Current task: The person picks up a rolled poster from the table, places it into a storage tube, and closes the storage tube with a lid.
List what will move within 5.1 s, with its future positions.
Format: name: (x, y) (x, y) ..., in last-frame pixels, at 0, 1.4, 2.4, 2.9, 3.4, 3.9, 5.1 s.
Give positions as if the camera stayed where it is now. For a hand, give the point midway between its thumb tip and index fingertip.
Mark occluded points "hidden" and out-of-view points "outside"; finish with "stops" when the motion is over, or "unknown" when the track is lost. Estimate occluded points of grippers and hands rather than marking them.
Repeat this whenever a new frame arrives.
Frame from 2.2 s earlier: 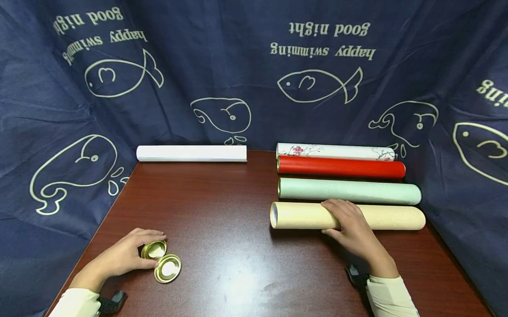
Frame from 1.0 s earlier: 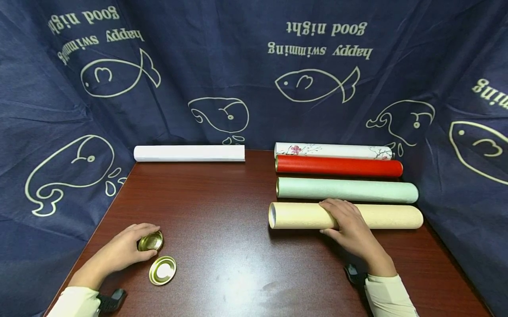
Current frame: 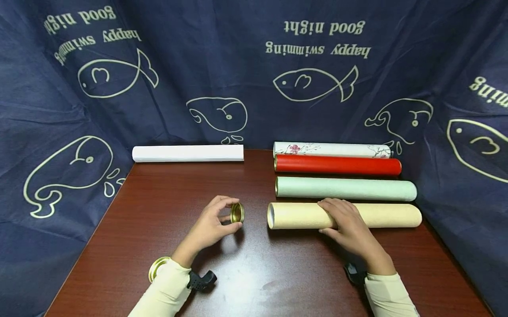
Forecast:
gold metal lid: (237, 213) (269, 217) (279, 209) (279, 202) stops
pale yellow storage tube: (344, 216) (343, 216) (354, 211) (353, 205) stops
left hand: (244, 215) (278, 219) (232, 224) (210, 226) (193, 226) (186, 216) (202, 161)
right hand: (324, 218) (323, 220) (330, 211) (335, 204) (345, 213) (357, 211) (330, 154)

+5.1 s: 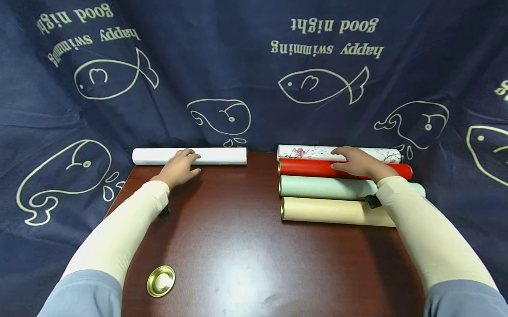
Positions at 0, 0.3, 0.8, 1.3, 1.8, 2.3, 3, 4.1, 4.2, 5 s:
white floral storage tube: (339, 154) (340, 154) (340, 155) (341, 157) (342, 159) (341, 158) (341, 158) (339, 147) (340, 146) (373, 184)
rolled white poster: (190, 156) (190, 156) (191, 156) (190, 159) (190, 159) (190, 161) (184, 164) (186, 168) (185, 170) (166, 191)
left hand: (204, 164) (205, 155) (209, 157) (208, 162) (208, 162) (206, 164) (201, 167) (208, 164) (206, 167) (189, 189)
right hand: (337, 159) (329, 158) (325, 152) (324, 155) (325, 157) (321, 158) (320, 158) (321, 144) (322, 143) (344, 178)

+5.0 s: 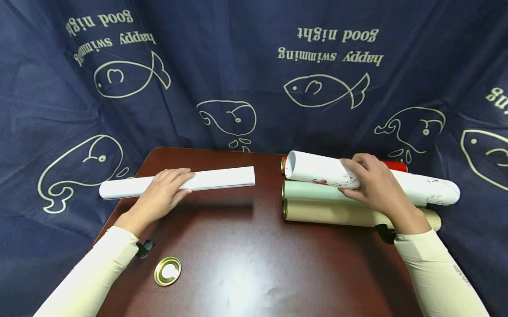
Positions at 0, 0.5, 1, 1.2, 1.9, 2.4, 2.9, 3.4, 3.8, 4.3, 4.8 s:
white floral storage tube: (371, 180) (368, 212) (358, 211) (355, 211) (359, 210) (357, 212) (357, 213) stops
rolled white poster: (179, 182) (192, 180) (197, 183) (195, 185) (201, 191) (205, 194) (208, 201) (216, 204) (219, 206) (223, 205) (227, 207)
left hand: (198, 184) (209, 182) (214, 186) (211, 188) (218, 195) (223, 199) (226, 206) (237, 210) (244, 211) (251, 211) (256, 212)
right hand: (345, 176) (347, 204) (341, 210) (339, 209) (341, 209) (338, 212) (335, 214) (332, 216) stops

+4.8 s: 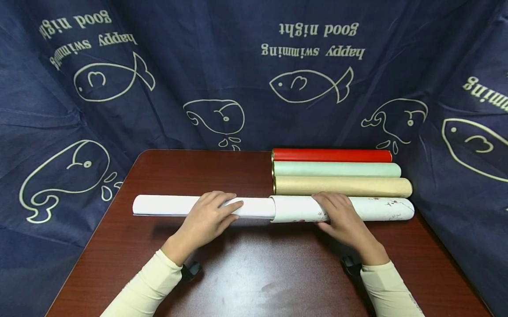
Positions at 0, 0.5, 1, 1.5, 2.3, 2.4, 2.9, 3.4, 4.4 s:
rolled white poster: (216, 207) (225, 209) (237, 212) (244, 211) (244, 214) (244, 214) (254, 215) (260, 215) (260, 215)
left hand: (245, 210) (256, 212) (267, 214) (274, 214) (246, 220) (242, 220) (254, 220) (272, 219) (241, 221)

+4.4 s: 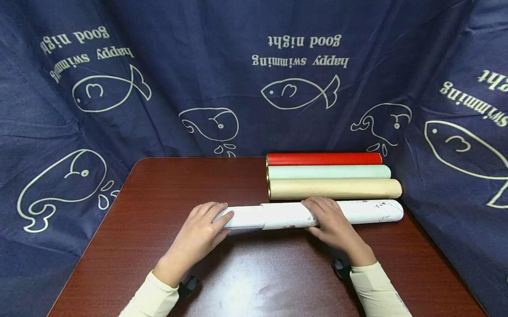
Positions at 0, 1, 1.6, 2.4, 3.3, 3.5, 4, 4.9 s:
left hand: (236, 224) (267, 224) (240, 225) (263, 223) (269, 221) (271, 224) (240, 226) (176, 277)

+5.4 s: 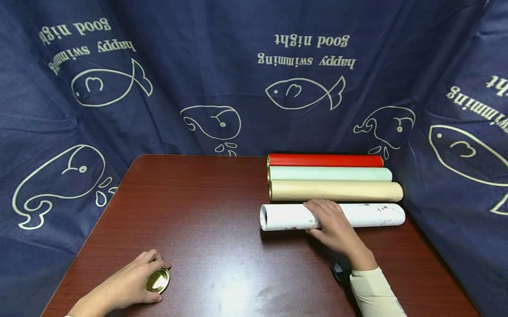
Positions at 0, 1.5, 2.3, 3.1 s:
gold metal lid: (158, 280) (262, 219) (263, 221) (277, 221)
white floral storage tube: (333, 216) (334, 217) (334, 218) (348, 218)
left hand: (171, 284) (272, 219) (271, 221) (273, 227)
right hand: (311, 219) (312, 221) (313, 222) (323, 221)

